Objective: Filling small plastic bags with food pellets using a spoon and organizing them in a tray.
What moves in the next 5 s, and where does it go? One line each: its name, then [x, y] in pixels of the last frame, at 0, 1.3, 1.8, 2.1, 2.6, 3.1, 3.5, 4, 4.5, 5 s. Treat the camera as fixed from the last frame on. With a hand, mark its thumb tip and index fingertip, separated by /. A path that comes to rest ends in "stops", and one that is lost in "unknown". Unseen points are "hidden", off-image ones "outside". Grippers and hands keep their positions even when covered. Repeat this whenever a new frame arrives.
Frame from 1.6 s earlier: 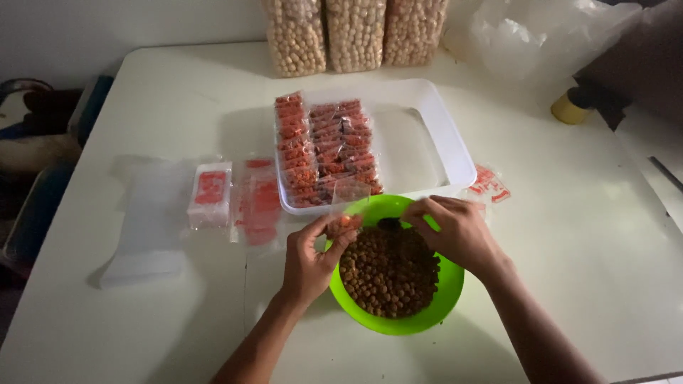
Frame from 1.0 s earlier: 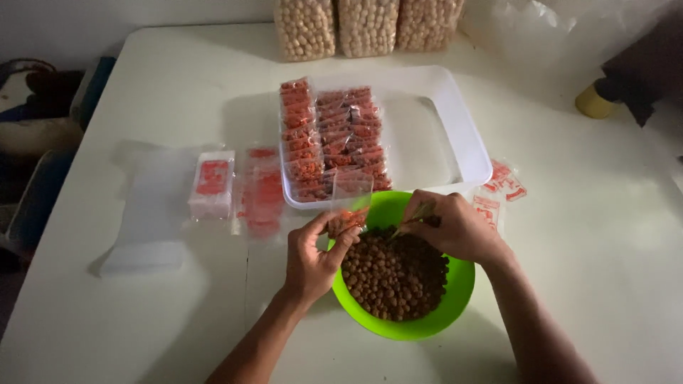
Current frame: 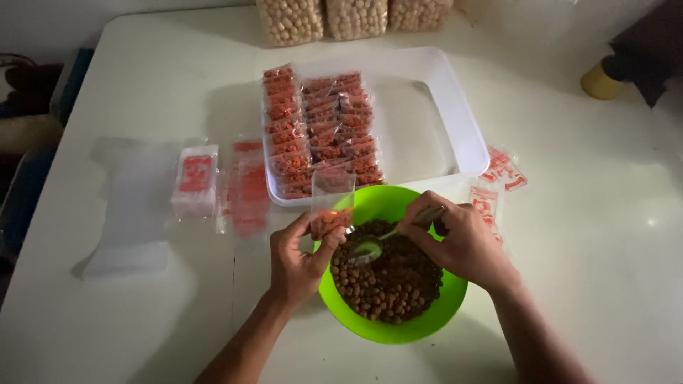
metal spoon: [393, 233] [453, 178] [459, 180] [464, 206] [424, 235] [450, 208] [449, 151] [476, 145] [402, 220] [413, 212]
left hand: [341, 229]/[336, 222] [344, 234]/[342, 223] [338, 233]/[344, 213] [338, 233]/[340, 219] [341, 229]/[338, 232] [338, 234]/[337, 219] [340, 235]/[342, 220] [333, 230]/[338, 230] [342, 241]/[343, 240] [330, 237]/[339, 229]
right hand: [405, 230]/[403, 221] [476, 162]/[499, 159] [513, 175]/[485, 201] [482, 196]/[486, 208] [422, 231]/[424, 228] [467, 192]/[480, 187] [465, 129]/[486, 127] [504, 134]/[525, 146] [411, 216]/[407, 216] [427, 198]/[440, 176]

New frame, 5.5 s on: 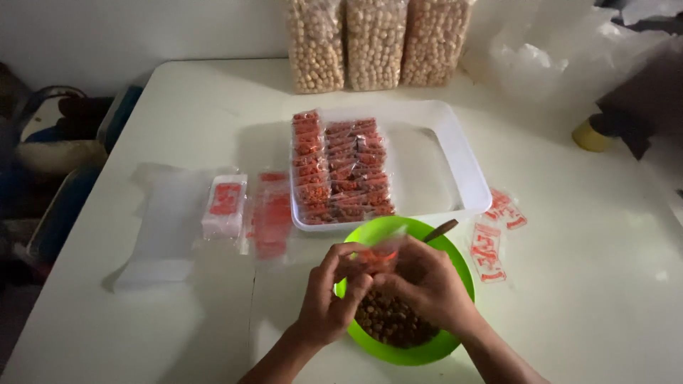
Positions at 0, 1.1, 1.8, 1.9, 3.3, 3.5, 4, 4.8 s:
small clear plastic bag with red print, holding pellets: [379, 253] [400, 194] [416, 169] [413, 164] [416, 165] [411, 169] [424, 162] [430, 163]
left hand: [367, 276]/[368, 255] [396, 197]/[396, 190] [426, 181]/[425, 154] [434, 181]/[429, 160] [442, 199]/[434, 172] [443, 196]/[434, 179] [416, 154]/[410, 147] [411, 154]/[406, 151]
right hand: [374, 277]/[372, 255] [412, 190]/[413, 191] [429, 167]/[430, 162] [430, 161]/[433, 155] [437, 179]/[453, 117] [421, 175]/[422, 151] [440, 151]/[435, 153] [404, 173]/[413, 157]

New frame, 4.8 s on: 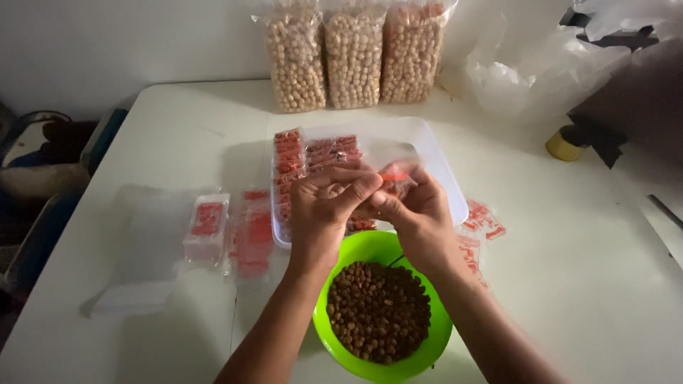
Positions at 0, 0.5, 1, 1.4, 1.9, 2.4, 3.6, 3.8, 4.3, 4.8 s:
small clear plastic bag with red print, holding pellets: [395, 182] [386, 246] [395, 270] [394, 269] [398, 271] [402, 276] [407, 282] [405, 278] [396, 288] [409, 284]
left hand: [375, 175]/[371, 172] [319, 216]/[307, 202] [313, 255]/[313, 252] [313, 259]/[314, 257] [313, 260]/[314, 258] [315, 260]/[315, 260] [314, 261]/[316, 260] [316, 262]/[315, 261] [330, 276]/[333, 272] [329, 275]/[333, 274]
right hand: [371, 193]/[381, 177] [391, 268]/[394, 242] [403, 290]/[402, 271] [400, 290]/[400, 268] [402, 294]/[402, 272] [407, 293]/[403, 277] [404, 294]/[401, 282] [403, 291]/[403, 272] [406, 297]/[395, 288] [410, 296]/[406, 287]

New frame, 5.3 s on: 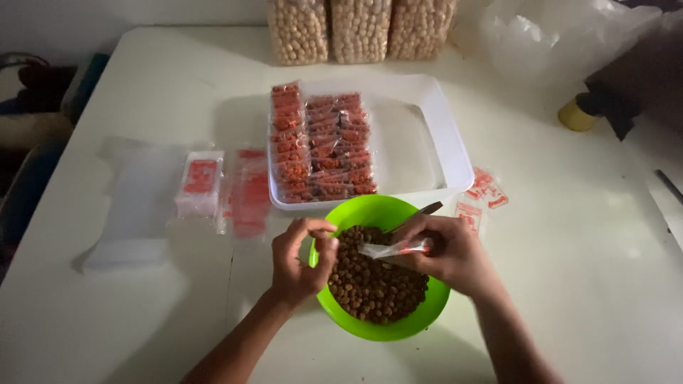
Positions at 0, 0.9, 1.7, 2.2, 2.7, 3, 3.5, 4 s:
small clear plastic bag with red print, holding pellets: [398, 249] [397, 159] [399, 138] [402, 143] [398, 154] [376, 133] [393, 141] [402, 151]
left hand: [336, 240]/[336, 231] [411, 189]/[400, 156] [393, 168]/[378, 130] [388, 155]/[383, 132] [383, 153]/[381, 139] [358, 135]/[355, 121] [377, 142]/[374, 121] [393, 150]/[388, 133]
right hand: [399, 256]/[400, 248] [392, 183]/[405, 162] [386, 173]/[394, 149] [394, 174]/[405, 157] [417, 147]/[419, 141] [392, 179]/[396, 176] [430, 141]/[454, 127] [420, 153]/[443, 146]

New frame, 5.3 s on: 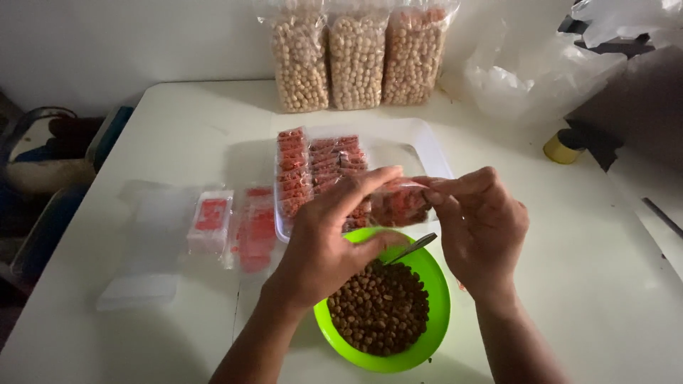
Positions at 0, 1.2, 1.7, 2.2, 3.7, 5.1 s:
small clear plastic bag with red print, holding pellets: [399, 202] [356, 263] [304, 217] [297, 221] stops
left hand: [406, 242]/[392, 170] [316, 303]/[305, 282] [280, 248]/[279, 249] [302, 259]/[300, 260] [275, 247]/[265, 274] [244, 236]/[226, 251]
right hand: [434, 191]/[437, 196] [348, 273]/[334, 266] [302, 224]/[298, 208] [306, 218]/[298, 215] [479, 196]/[479, 198] [516, 202]/[513, 197]

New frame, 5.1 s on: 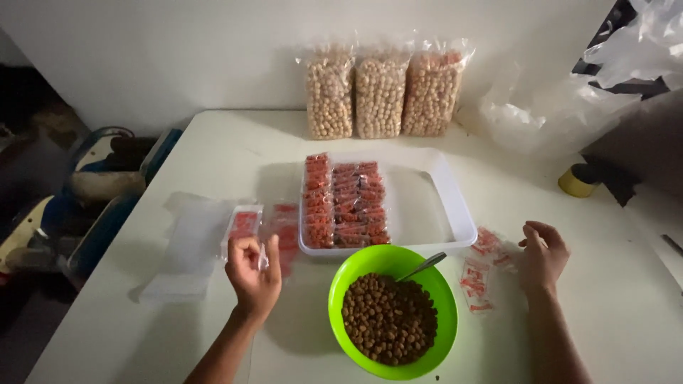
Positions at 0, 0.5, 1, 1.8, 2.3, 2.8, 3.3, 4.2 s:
empty small clear plastic bag with red print: hidden hidden hidden [352, 258] [341, 249] [332, 256] [329, 247] [337, 254]
right hand: [528, 230]/[525, 225] [526, 228]/[524, 224] [533, 222]/[534, 218] [425, 261]/[437, 263] [416, 262]/[424, 264] [420, 257]/[423, 265] [427, 245]/[438, 269] [433, 245]/[432, 258]

